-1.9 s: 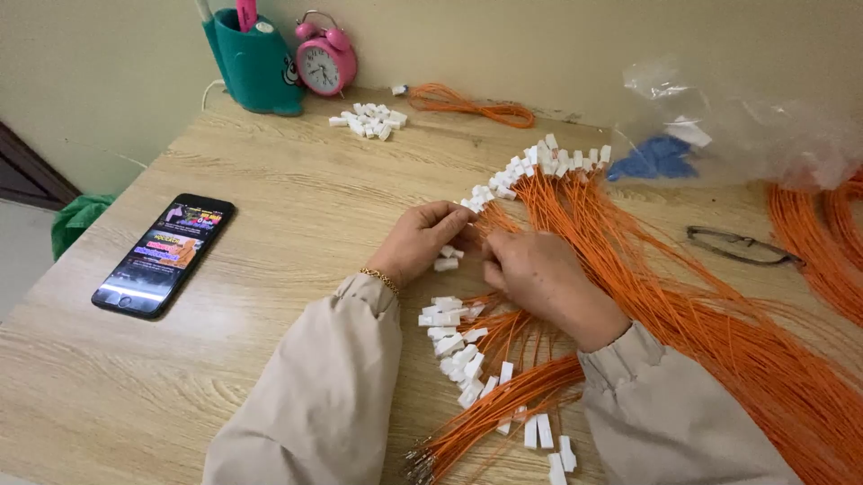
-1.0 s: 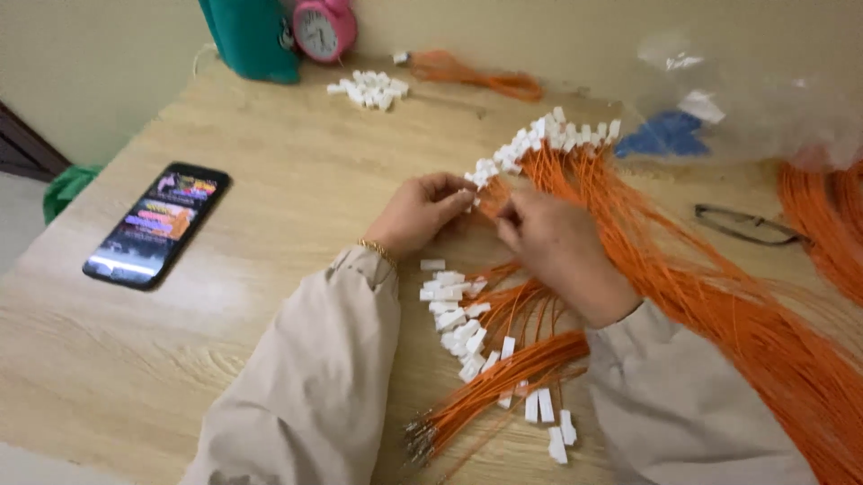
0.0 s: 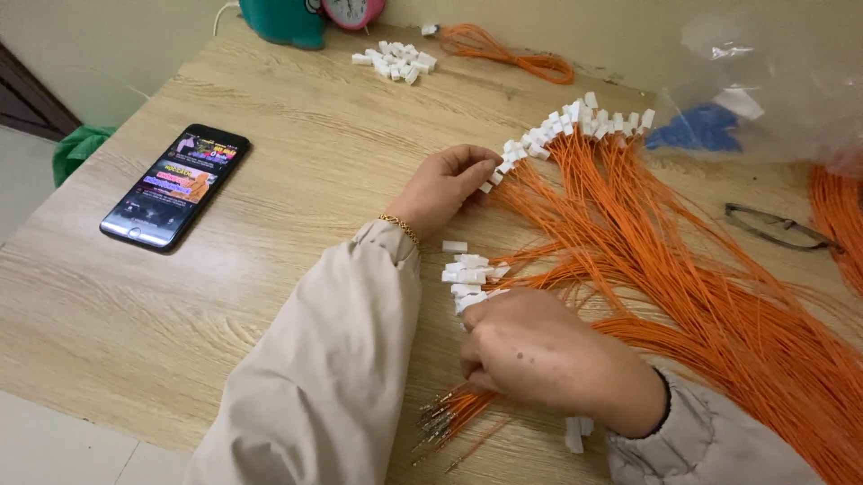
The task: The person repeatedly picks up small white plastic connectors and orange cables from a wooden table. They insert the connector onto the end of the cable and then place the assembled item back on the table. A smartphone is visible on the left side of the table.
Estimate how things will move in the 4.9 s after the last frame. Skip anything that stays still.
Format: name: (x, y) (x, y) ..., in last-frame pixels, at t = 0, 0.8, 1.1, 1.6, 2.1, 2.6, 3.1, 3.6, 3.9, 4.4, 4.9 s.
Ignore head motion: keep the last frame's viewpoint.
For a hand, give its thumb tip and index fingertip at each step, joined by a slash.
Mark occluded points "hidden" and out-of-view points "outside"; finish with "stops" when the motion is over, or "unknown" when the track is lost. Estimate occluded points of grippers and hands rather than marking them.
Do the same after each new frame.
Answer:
small white plastic connector: (495, 176) (501, 180) (501, 181) (500, 181) (502, 180) (502, 180) (505, 183) (509, 188) (507, 185) (508, 186) (546, 154)
thin orange cable: (483, 388) (551, 202) (555, 203) (550, 203) (552, 202) (551, 203) (551, 207) (550, 211) (551, 209) (552, 210) (578, 183)
left hand: (493, 164)/(500, 166) (490, 169)/(497, 162) (493, 170)/(500, 165) (493, 174)/(502, 167) (494, 176)/(500, 169) stops
right hand: (468, 385)/(476, 379) (529, 177)/(524, 173) (533, 175)/(525, 176) (533, 190)/(523, 195) (535, 184)/(527, 190) (536, 189)/(530, 190) (528, 193)/(524, 195) (528, 193)/(525, 198) (528, 191)/(523, 193) (531, 191)/(524, 196) (556, 178)/(553, 183)

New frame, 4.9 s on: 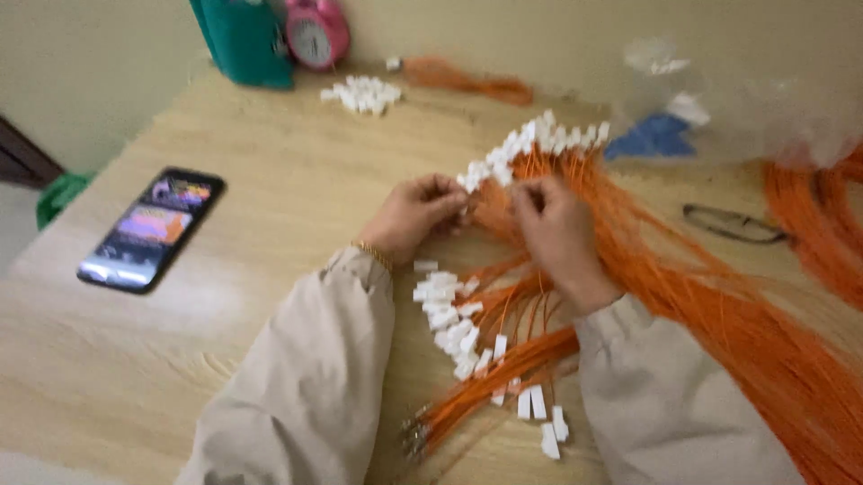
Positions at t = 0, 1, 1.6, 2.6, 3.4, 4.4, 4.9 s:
thin orange cable: hidden (441, 364) (507, 226) stops
left hand: (464, 199)/(465, 193) (468, 206)/(475, 196) (472, 217)/(475, 203) (472, 204)/(472, 202) (472, 199)/(470, 205) (459, 187)/(468, 192) (460, 176)/(462, 201)
right hand: (512, 197)/(511, 201) (440, 368)/(454, 375) (483, 221)/(480, 215) (479, 214)/(477, 212) (483, 210)/(476, 206) (486, 207)/(483, 209) (482, 218)/(482, 217)

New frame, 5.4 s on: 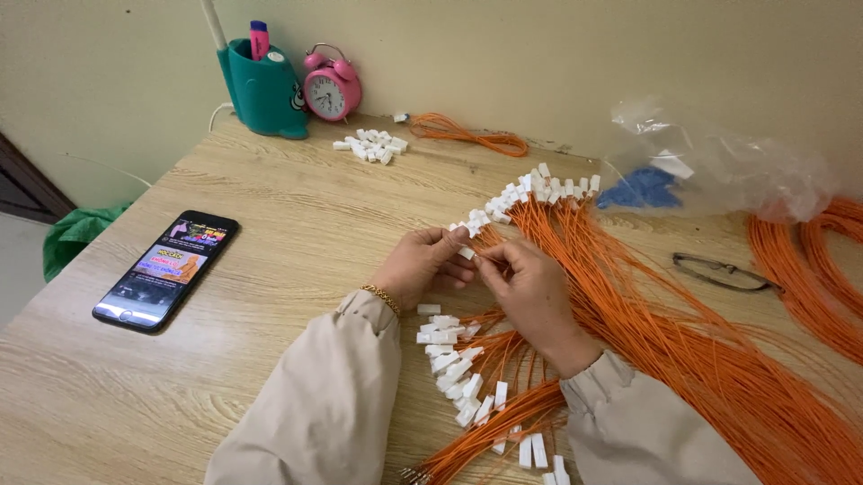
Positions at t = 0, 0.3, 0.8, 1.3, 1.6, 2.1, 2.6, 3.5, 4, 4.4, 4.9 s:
small white plastic connector: hidden hidden hidden hidden hidden hidden (451, 269) (470, 243) (475, 246) (476, 258) (473, 249)
thin orange cable: hidden hidden hidden hidden hidden (484, 292) (485, 280) (503, 270) (508, 273) (501, 286) (501, 279)
left hand: (469, 225)/(469, 247) (468, 225)/(469, 245) (474, 228)/(470, 250) (477, 227)/(474, 247) (476, 227)/(472, 246) (464, 232)/(454, 216) (462, 235)/(464, 226) (464, 231)/(473, 229) (469, 235)/(473, 235) (477, 242)/(477, 244) (472, 233)/(476, 237)
right hand: (483, 263)/(479, 261) (482, 263)/(477, 259) (484, 259)/(483, 263) (485, 260)/(483, 265) (485, 258)/(481, 264) (469, 309)/(464, 302) (489, 295)/(487, 293) (501, 243)/(492, 232) (501, 245)/(493, 248) (496, 256)/(486, 261) (504, 244)/(498, 246)

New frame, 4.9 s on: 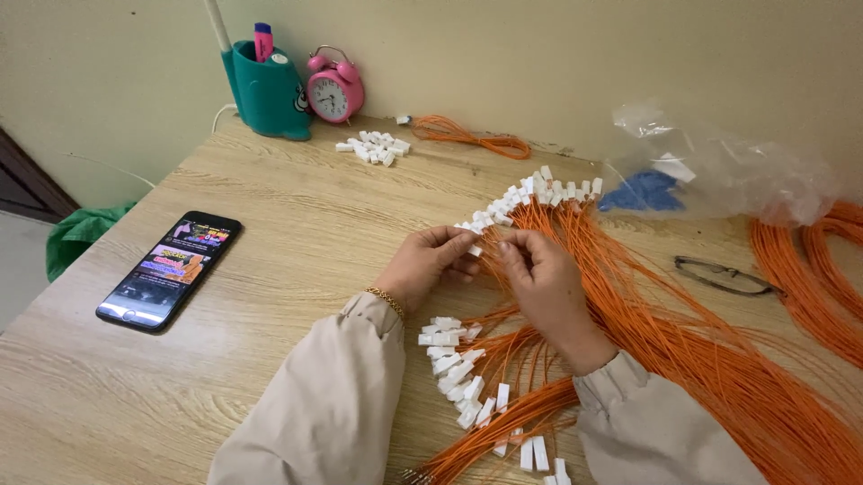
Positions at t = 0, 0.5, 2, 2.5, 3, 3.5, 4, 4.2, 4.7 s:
left hand: (474, 235)/(478, 239) (470, 236)/(476, 240) (471, 239)/(473, 236) (476, 245)/(477, 241) (483, 250)/(482, 243) (479, 251)/(472, 232) (481, 323)/(474, 314) (478, 325)/(467, 315) (456, 325)/(457, 303)
right hand: (506, 246)/(500, 248) (498, 254)/(496, 259) (496, 262)/(493, 262) (496, 261)/(490, 266) (502, 271)/(495, 266) (495, 300)/(489, 302) (493, 319)/(486, 311) (488, 316)/(485, 316) (495, 307)/(491, 306)

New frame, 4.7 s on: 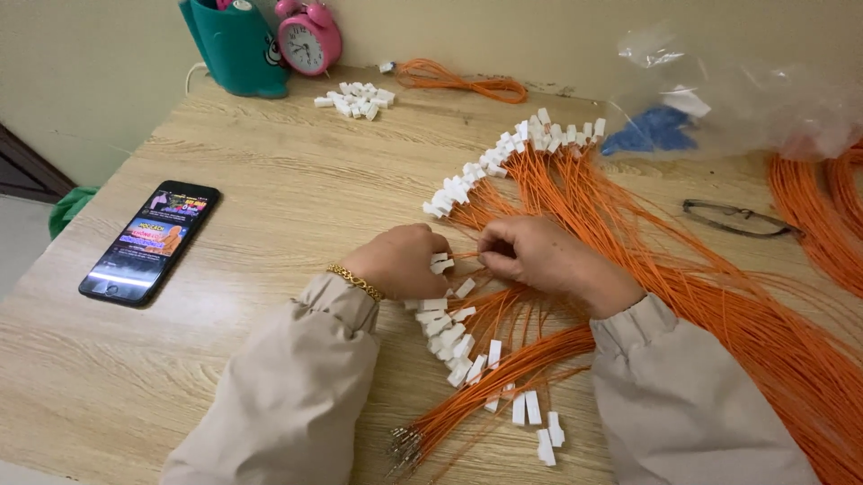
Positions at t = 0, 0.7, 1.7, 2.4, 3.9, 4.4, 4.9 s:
small white plastic connector: (440, 257) (444, 249) (448, 263) (463, 219) stops
small white plastic connector: (442, 267) (446, 259) (449, 275) (473, 235) hidden hidden hidden
thin orange cable: (479, 255) (483, 250) (484, 265) (496, 236) (504, 229) stops
left hand: (446, 284)/(448, 261) (449, 275)/(446, 254) (450, 294)/(470, 271) (464, 228)/(474, 212) (463, 219)/(470, 205) (459, 210)/(464, 203) (459, 206)/(463, 207)
right hand: (486, 264)/(482, 263) (494, 254)/(484, 262) (485, 252)/(477, 258) (489, 240)/(486, 240) (499, 224)/(490, 218) (486, 217)/(481, 218) (481, 222)/(479, 221)

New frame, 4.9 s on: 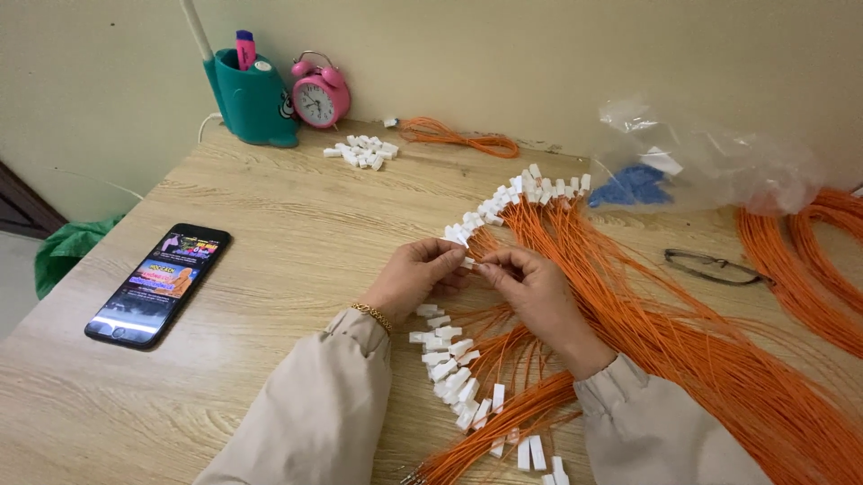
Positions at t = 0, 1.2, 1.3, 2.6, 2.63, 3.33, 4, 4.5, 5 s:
right hand: (483, 267)/(480, 266) (488, 265)/(485, 267) (488, 265)/(483, 265) (486, 274)/(480, 276) (486, 273)/(480, 275) (484, 276)/(476, 268) (490, 288)/(482, 286) (473, 411)/(477, 416) (445, 440)/(457, 435)

